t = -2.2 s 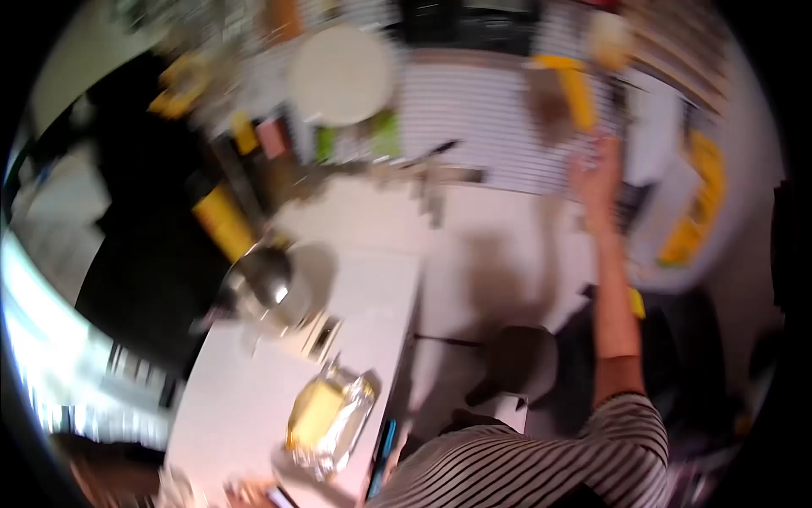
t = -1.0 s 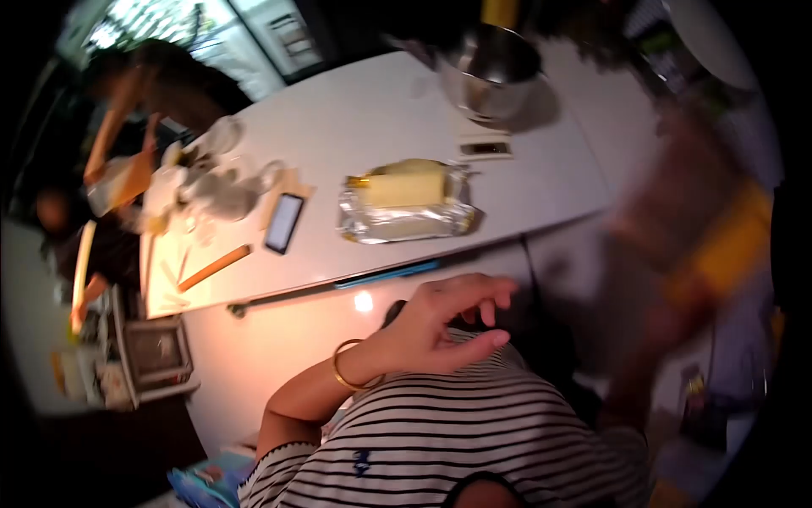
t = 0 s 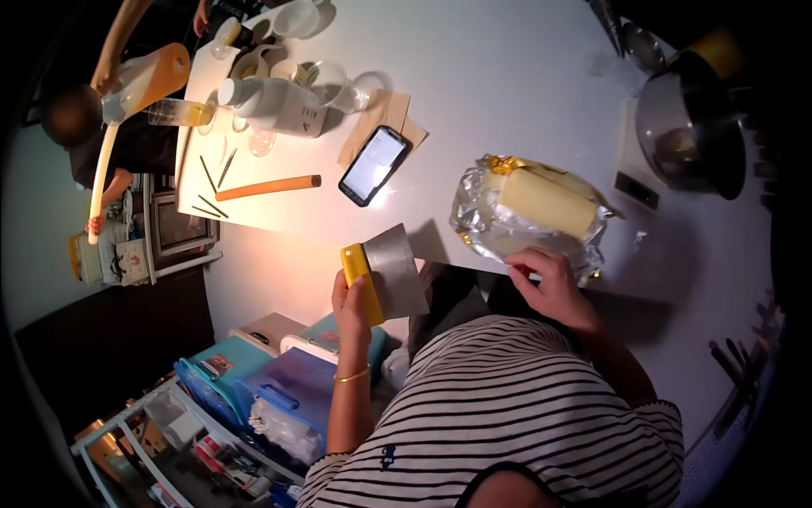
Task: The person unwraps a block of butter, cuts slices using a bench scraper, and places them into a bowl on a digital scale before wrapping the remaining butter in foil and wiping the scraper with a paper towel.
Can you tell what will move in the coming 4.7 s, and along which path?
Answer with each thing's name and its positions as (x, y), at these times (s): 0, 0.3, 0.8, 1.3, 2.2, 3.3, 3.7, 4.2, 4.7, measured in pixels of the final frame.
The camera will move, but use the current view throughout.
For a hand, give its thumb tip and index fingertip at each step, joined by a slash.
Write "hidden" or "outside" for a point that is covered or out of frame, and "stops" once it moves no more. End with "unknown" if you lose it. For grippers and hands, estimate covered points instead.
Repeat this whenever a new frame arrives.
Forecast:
yellow-handled bench scraper: (384, 276) (340, 223) (338, 219) (337, 217) (440, 195) (602, 217) (581, 214) (611, 239) (747, 159)
foil butter wrapper: (530, 221) (528, 222) (528, 222) (528, 222) (528, 222) (544, 216) (547, 212) (551, 205) (733, 256)
thick butter slice: hidden hidden hidden hidden hidden hidden hidden (556, 221) (623, 106)
left hand: (361, 276)/(361, 263) (320, 223)/(331, 212) (329, 227)/(336, 218) (328, 229)/(338, 218) (429, 225)/(417, 187) (595, 246)/(599, 221) (577, 239)/(577, 225) (599, 262)/(606, 236) (740, 195)/(746, 159)
right hand: (511, 271)/(509, 264) (400, 223)/(404, 205) (389, 186)/(397, 172) (394, 185)/(398, 172) (529, 268)/(532, 259) (615, 183)/(618, 186) (613, 180)/(610, 177) (611, 174)/(609, 175) (747, 192)/(766, 167)

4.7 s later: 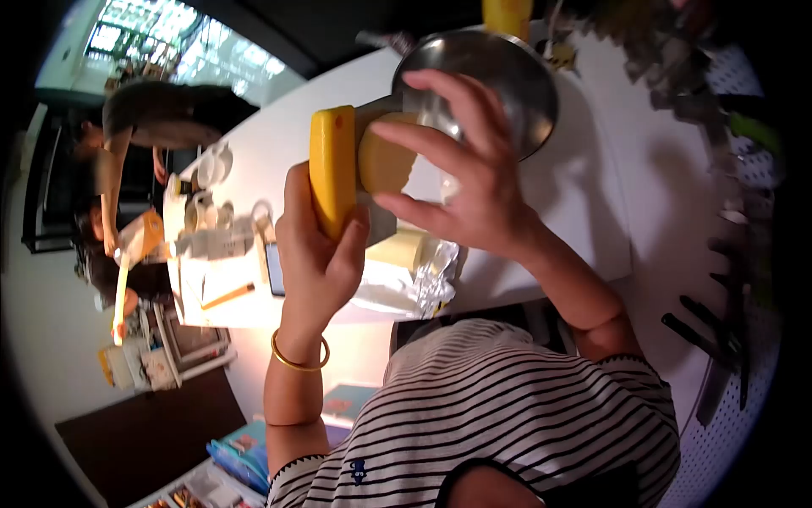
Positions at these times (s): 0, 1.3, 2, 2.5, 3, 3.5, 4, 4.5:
yellow-handled bench scraper: (355, 168) (339, 89) (395, 261) (336, 251) (343, 242) (347, 242) (347, 239) (339, 245)
foil butter wrapper: (406, 273) (406, 273) (406, 273) (385, 256) (372, 257) (381, 259) (371, 264) (383, 267)
thick butter slice: (387, 155) (477, 131) (477, 131) (477, 131) (477, 131) (477, 131) hidden hidden
left hand: (355, 213)/(336, 178) (333, 127)/(312, 96) (394, 286)/(382, 266) (337, 272)/(325, 255) (342, 271)/(332, 254) (346, 270)/(336, 254) (348, 265)/(337, 251) (335, 268)/(324, 251)
right hand: (399, 189)/(400, 136) (522, 82)/(537, 53) (460, 271)/(457, 260) (450, 260)/(449, 250) (408, 235)/(406, 225) (383, 204)/(382, 205) (369, 250)/(365, 211) (374, 264)/(376, 236)

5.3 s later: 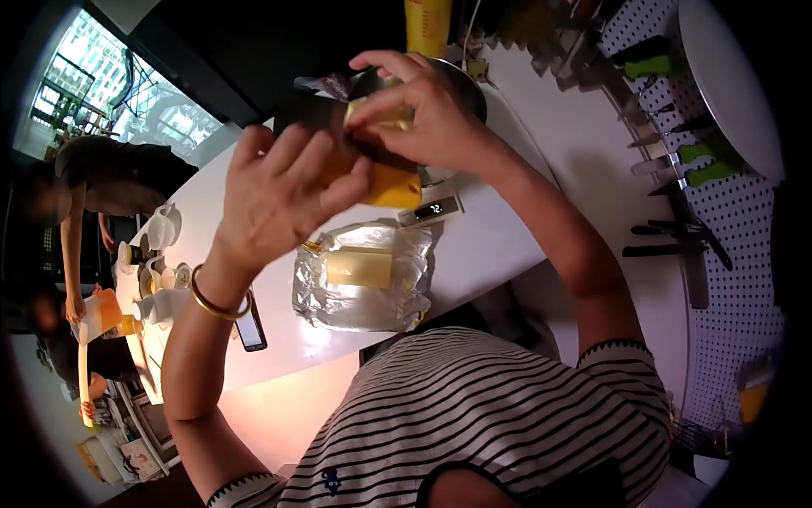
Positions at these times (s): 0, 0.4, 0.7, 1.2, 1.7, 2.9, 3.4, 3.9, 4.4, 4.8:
yellow-handled bench scraper: (362, 159) (381, 132) (390, 124) (377, 115) (337, 135) (387, 293) (372, 318) (371, 327) stops
butter end slice: (381, 114) (376, 115) (386, 106) (392, 99) (392, 144) stops
left hand: (329, 184)/(357, 163) (356, 149)/(380, 134) (363, 142)/(392, 126) (347, 130)/(378, 114) (302, 162)/(308, 141) (384, 313)/(373, 306) (372, 339)/(362, 332) (372, 347)/(361, 340) stops
right hand: (364, 135)/(356, 123) (379, 115)/(370, 105) (387, 101)/(384, 94) (401, 109)/(389, 99) (434, 94)/(429, 79) (427, 277)/(423, 263) (414, 284)/(405, 280) (415, 287)/(408, 283) (412, 292)/(410, 287) (405, 289)/(400, 282)

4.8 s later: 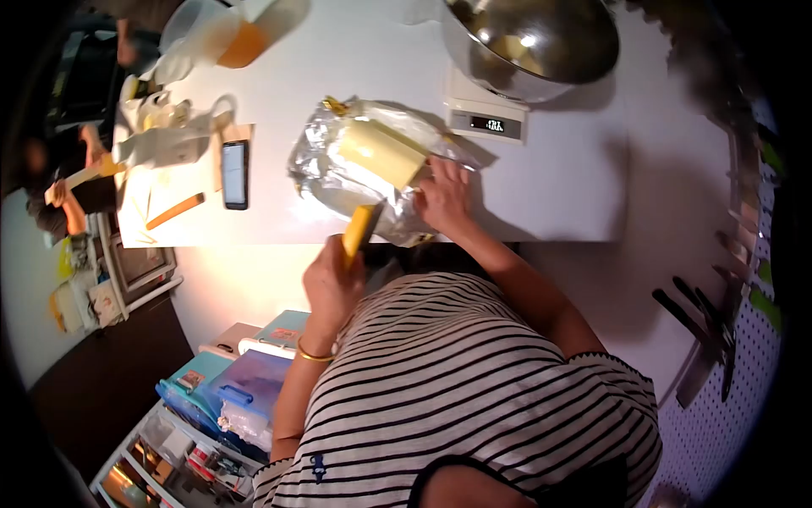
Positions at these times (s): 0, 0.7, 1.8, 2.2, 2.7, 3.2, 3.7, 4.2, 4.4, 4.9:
yellow-handled bench scraper: (363, 230) (352, 231) (381, 198) (398, 181) (419, 163) (408, 180) (397, 199) (414, 46) outside outside
foil butter wrapper: (377, 170) (368, 174) (383, 173) (383, 173) (413, 154) (383, 176) stops
thin butter slice: hidden hidden hidden hidden hidden hidden hidden (437, 36) outside outside
left hand: (358, 255)/(349, 245) (350, 257)/(339, 248) (374, 225)/(362, 211) (394, 215)/(386, 192) (411, 205)/(409, 183) (406, 201)/(402, 183) (379, 224)/(376, 206) (406, 88)/(384, 59) (481, 1)/outside outside
right hand: (425, 198)/(423, 189) (434, 204)/(436, 195) (534, 67)/(548, 48) (429, 174)/(438, 152) (335, 178)/(357, 174) (374, 157)/(380, 143) (382, 151)/(396, 133) (468, 40)/(484, 19) outside outside

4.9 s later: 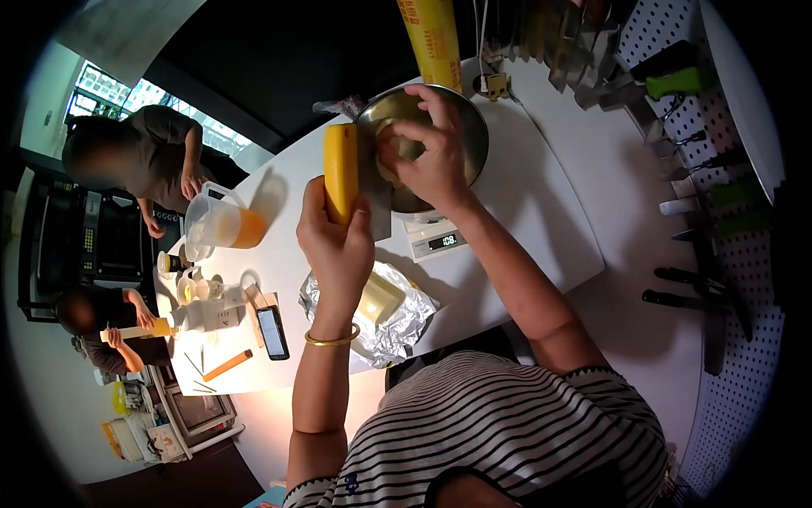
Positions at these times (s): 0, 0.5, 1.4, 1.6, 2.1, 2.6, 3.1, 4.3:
yellow-handled bench scraper: (355, 178) (360, 170) (324, 153) (313, 139) (305, 315) (314, 294) (326, 283) (333, 287)
block of butter: (378, 298) (378, 298) (378, 298) (378, 298) (378, 298) (378, 298) (364, 286) (373, 290)
foil butter wrapper: (377, 312) (377, 312) (377, 312) (377, 312) (377, 312) (357, 307) (362, 306) (353, 312)
thin butter slice: (390, 150) (395, 155) (399, 177) (399, 177) (399, 177) (399, 177) hidden hidden
left hand: (359, 197)/(343, 188) (364, 192)/(347, 182) (334, 185)/(310, 173) (311, 167)/(288, 155) (300, 330)/(290, 320) (307, 311)/(301, 299) (316, 303)/(311, 287) (329, 313)/(322, 301)
right hand: (389, 146)/(390, 137) (395, 142)/(396, 130) (413, 144)/(416, 137) (437, 117)/(438, 103) (410, 314)/(407, 305) (394, 310)/(392, 299) (365, 307)/(365, 287) (373, 307)/(363, 284)

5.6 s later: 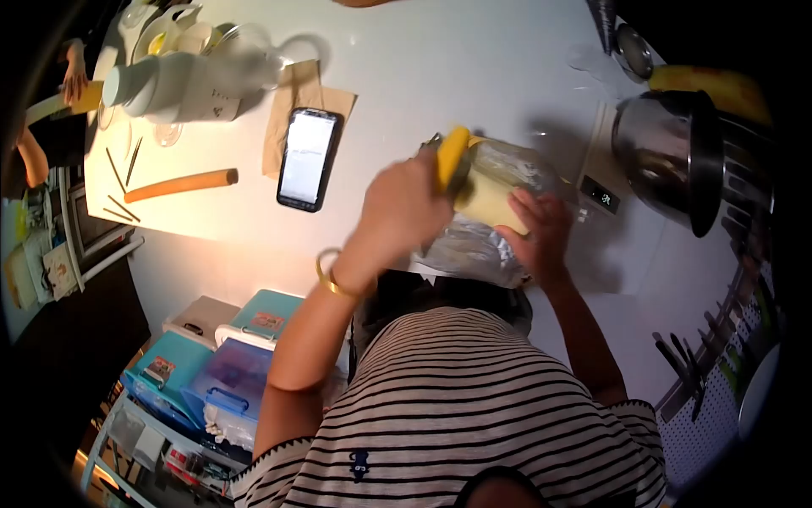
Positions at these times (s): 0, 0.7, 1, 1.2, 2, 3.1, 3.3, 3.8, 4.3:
yellow-handled bench scraper: (455, 163) (484, 284) (450, 319) (434, 337) (392, 192) (443, 185) (438, 196) (422, 211) (440, 243)
block of butter: (495, 201) (486, 198) (486, 198) (486, 198) (481, 195) (515, 202) (513, 195) (499, 198) (502, 191)
foil butter wrapper: (488, 218) (488, 218) (488, 218) (462, 219) (486, 217) stops
thin butter slice: hidden hidden hidden hidden (470, 206) (470, 206) (470, 206) (470, 206) (498, 225)
left hand: (444, 202)/(439, 181) (447, 317)/(477, 300) (406, 358)/(429, 339) (403, 365)/(416, 345) (379, 203)/(374, 184) (433, 200)/(429, 180) (424, 196)/(427, 182) (410, 207)/(411, 196) (411, 257)/(415, 223)
right hand: (503, 231)/(512, 198) (513, 222)/(522, 193) (485, 193)/(469, 174) (458, 177)/(442, 169) (485, 217)/(487, 168) (506, 233)/(520, 194) (508, 233)/(520, 194) (504, 232)/(515, 188) (501, 217)/(527, 166)

